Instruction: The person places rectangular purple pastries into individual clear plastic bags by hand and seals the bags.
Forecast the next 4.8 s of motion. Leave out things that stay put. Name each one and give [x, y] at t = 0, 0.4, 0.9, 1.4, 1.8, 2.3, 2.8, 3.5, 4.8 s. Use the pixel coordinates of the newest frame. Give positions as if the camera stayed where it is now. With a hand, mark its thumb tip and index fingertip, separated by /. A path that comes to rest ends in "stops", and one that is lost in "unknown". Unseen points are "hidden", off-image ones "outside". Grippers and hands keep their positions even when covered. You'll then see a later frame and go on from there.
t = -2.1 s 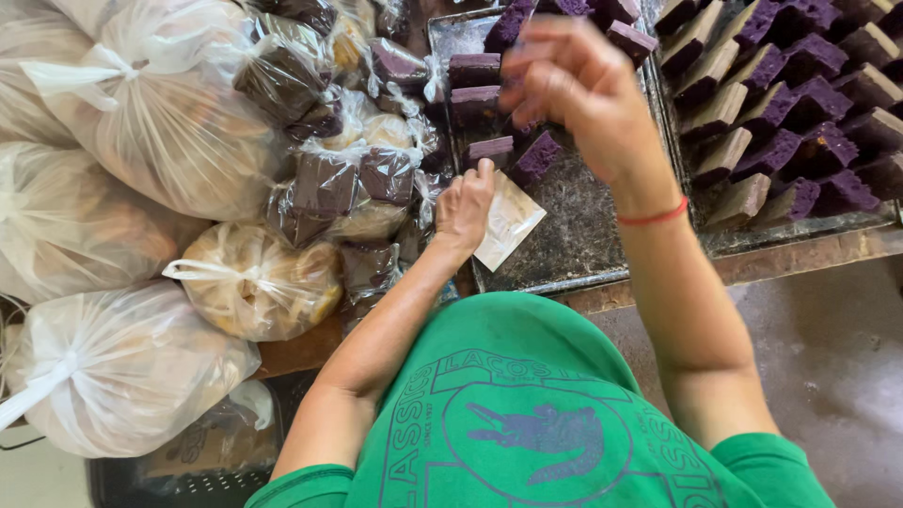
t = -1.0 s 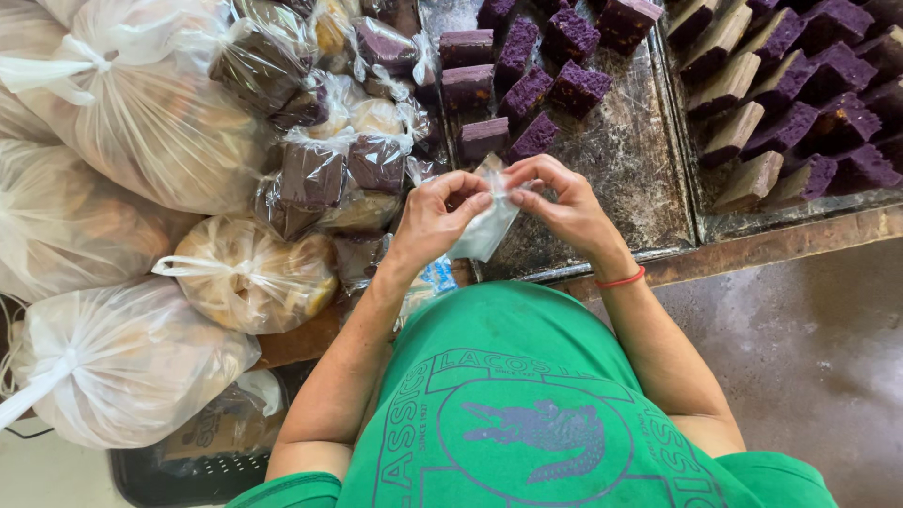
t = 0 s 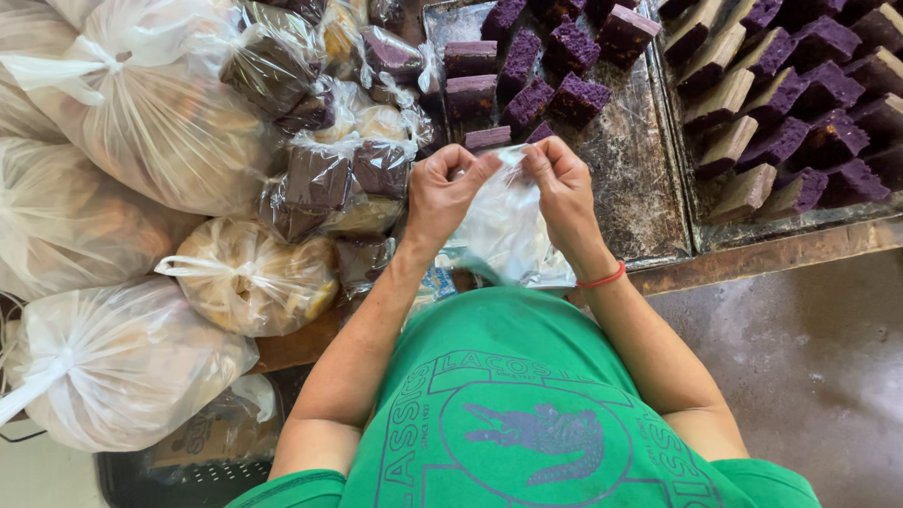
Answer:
purple pastry with orange flecks: [539, 133] [537, 142] [534, 150] [538, 222] [539, 230] [540, 240] stops
rectangular purple pastry: [487, 140] [487, 140] [487, 140] [487, 140] [487, 140] [487, 140] [493, 136] [492, 142] [502, 156]
small clear plastic bag: [501, 212] [501, 205] [477, 233] [425, 250] [511, 240] [493, 206] [459, 176] [480, 196] [504, 142]
left hand: [493, 161]/[478, 179] [500, 161]/[505, 166] [471, 189]/[475, 187] [432, 183]/[425, 182] [520, 177]/[518, 184] [463, 183]/[475, 179] [428, 183]/[432, 145] [491, 153]/[498, 123] [485, 132]/[477, 114]
right hand: [526, 153]/[520, 168] [541, 133]/[540, 152] [550, 160]/[552, 116] [555, 215]/[562, 203] [522, 205]/[532, 194] [522, 173]/[527, 184] [506, 155]/[501, 135] [512, 170]/[512, 129] [545, 149]/[549, 147]

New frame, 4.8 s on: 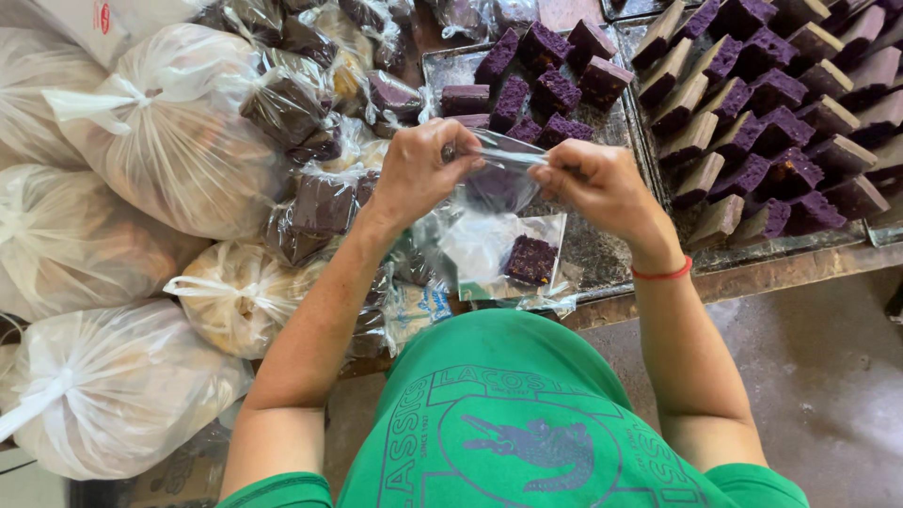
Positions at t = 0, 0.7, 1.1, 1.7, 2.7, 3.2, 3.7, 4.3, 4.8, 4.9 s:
rectangular purple pastry: [497, 183] [507, 217] [511, 210] [518, 200] outside outside stops
rectangular purple pastry: [523, 133] [523, 133] [523, 133] [523, 133] [523, 133] [523, 133] [523, 133] [523, 133] [518, 110] [514, 112]
small clear plastic bag: [498, 172] [506, 212] [499, 216] [519, 196] outside outside stops
small clear plastic bag: hidden hidden hidden hidden hidden [500, 189] [507, 164] [482, 203] [472, 192] [480, 182]
left hand: [481, 162]/[473, 146] [489, 168]/[491, 166] [506, 165]/[492, 177] [513, 163]/[518, 153] [460, 142]/[457, 132] [493, 130]/[480, 114] [492, 152]/[494, 155] [448, 180]/[460, 179] [447, 191]/[456, 174] [459, 183]/[466, 168]
right hand: [536, 178]/[540, 176] [540, 190]/[539, 187] [524, 206]/[524, 200] [531, 159]/[521, 158] [529, 16]/[524, 1] [516, 156]/[512, 178] [532, 145]/[554, 134] [512, 182]/[517, 187] [530, 141]/[541, 117] [525, 133]/[536, 125]

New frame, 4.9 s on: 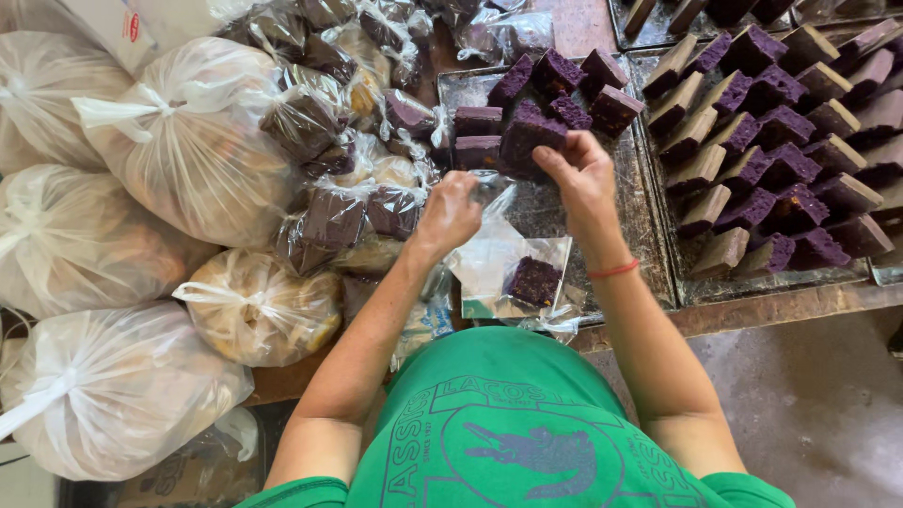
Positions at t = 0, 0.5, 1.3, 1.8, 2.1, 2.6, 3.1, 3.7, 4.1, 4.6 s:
rectangular purple pastry: [532, 141] [510, 194] [498, 180] [487, 173] [494, 190] [526, 211] [523, 229] [549, 122] [536, 178] [536, 248]
small clear plastic bag: [490, 202] [497, 236] [499, 217] [485, 195] [495, 194] [524, 206] [525, 226] [551, 138] [537, 176] [536, 241]
left hand: [469, 202]/[477, 187] [497, 201]/[499, 158] [487, 197]/[494, 142] [478, 184]/[482, 134] [486, 171]/[490, 164] [500, 206]/[487, 175] [507, 219]/[488, 206] [515, 203]/[517, 193] [515, 161]/[500, 158] [531, 225]/[531, 224]
right hand: [538, 158]/[549, 151] [518, 211]/[529, 172] [533, 205]/[501, 168] [486, 212]/[483, 185] [502, 205]/[501, 195] [553, 185]/[553, 187] [533, 236]/[543, 227] [594, 189]/[614, 194] [551, 182]/[574, 187] [538, 198]/[537, 194]

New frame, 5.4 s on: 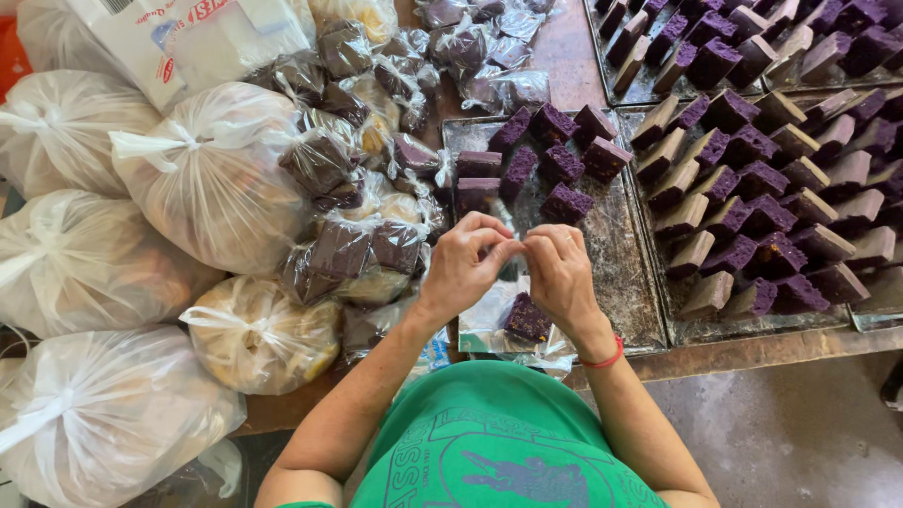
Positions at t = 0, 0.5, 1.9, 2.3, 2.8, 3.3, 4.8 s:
rectangular purple pastry: [508, 264] [498, 269] [583, 70] stops
rectangular purple pastry: [477, 195] [477, 195] [477, 195] [477, 195] [480, 188] [518, 228] [474, 236]
small clear plastic bag: [508, 257] [501, 266] [584, 70] stops
small clear plastic bag: hidden hidden [512, 262] [489, 274] [454, 278] [489, 267] [465, 231]
left hand: [514, 245]/[511, 244] [491, 241]/[486, 245] [498, 235]/[501, 240] [473, 252]/[471, 240] [433, 269]/[450, 259] [478, 256]/[480, 218] [461, 232]/[467, 189]
right hand: [524, 248]/[524, 242] [524, 282]/[534, 289] [537, 225]/[535, 240] [502, 266]/[511, 265] [484, 195]/[478, 166] [513, 237]/[503, 215] [476, 269]/[477, 247]

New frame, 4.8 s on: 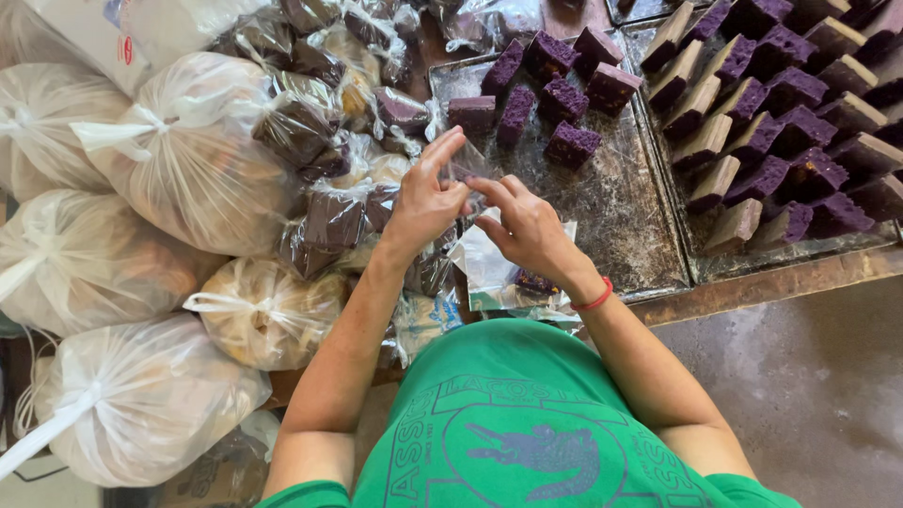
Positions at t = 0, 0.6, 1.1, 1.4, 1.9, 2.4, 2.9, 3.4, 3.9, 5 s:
rectangular purple pastry: [463, 190] [507, 209] [514, 189] [534, 128] [532, 165] [533, 171] [509, 197] [509, 194] [515, 191] [516, 159]
small clear plastic bag: [466, 181] [507, 196] [520, 175] [549, 137] [531, 153] [526, 162] [508, 191] [508, 187] [516, 179] [510, 150]
left hand: [462, 182]/[464, 134] [481, 181]/[477, 174] [513, 148]/[526, 143] [568, 181]/[579, 158] [479, 133]/[483, 124] [515, 162]/[479, 86] [499, 158]/[503, 155] [499, 157]/[504, 149] [504, 175]/[511, 167] [501, 124]/[483, 124]
right hand: [480, 222]/[479, 198] [535, 191]/[537, 200] [490, 213]/[499, 166] [536, 169]/[555, 137] [548, 168]/[542, 143] [533, 181]/[543, 150] [536, 207]/[507, 190] [537, 203]/[505, 191] [536, 192]/[525, 167] [536, 142]/[537, 135]

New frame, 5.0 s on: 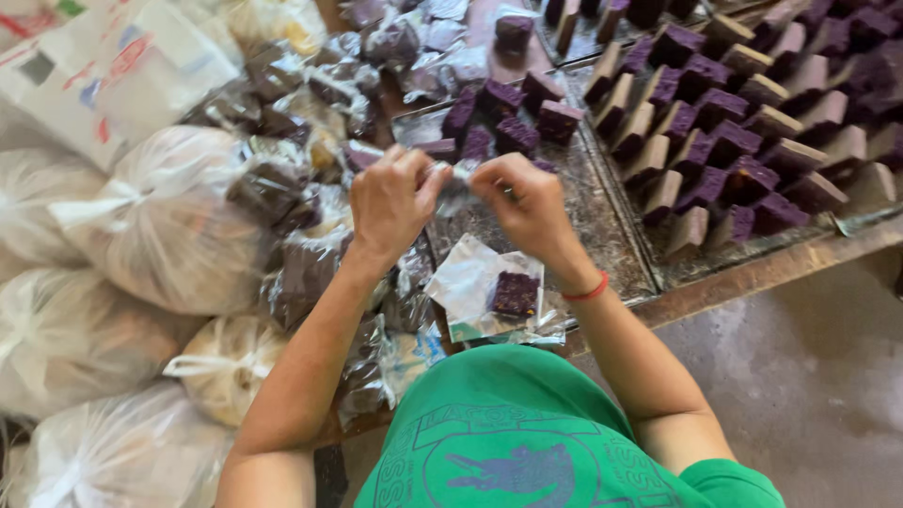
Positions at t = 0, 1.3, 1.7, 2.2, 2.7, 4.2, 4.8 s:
rectangular purple pastry: [457, 202] [480, 255] [482, 268] [475, 252] hidden hidden hidden
small clear plastic bag: [459, 193] [480, 248] [481, 259] [478, 248] hidden hidden hidden
small clear plastic bag: hidden hidden hidden [459, 296] [471, 281] [465, 273] [463, 284]
left hand: [447, 172]/[433, 173] [472, 231]/[480, 221] [478, 239]/[485, 230] [451, 225]/[459, 218] [471, 260]/[466, 261] [430, 235]/[430, 242] [463, 245]/[463, 258]
right hand: [479, 184]/[479, 178] [489, 226]/[487, 220] [488, 234]/[485, 226] [517, 234]/[512, 234] [482, 139]/[475, 136] [528, 209]/[540, 201] [474, 255]/[491, 244]

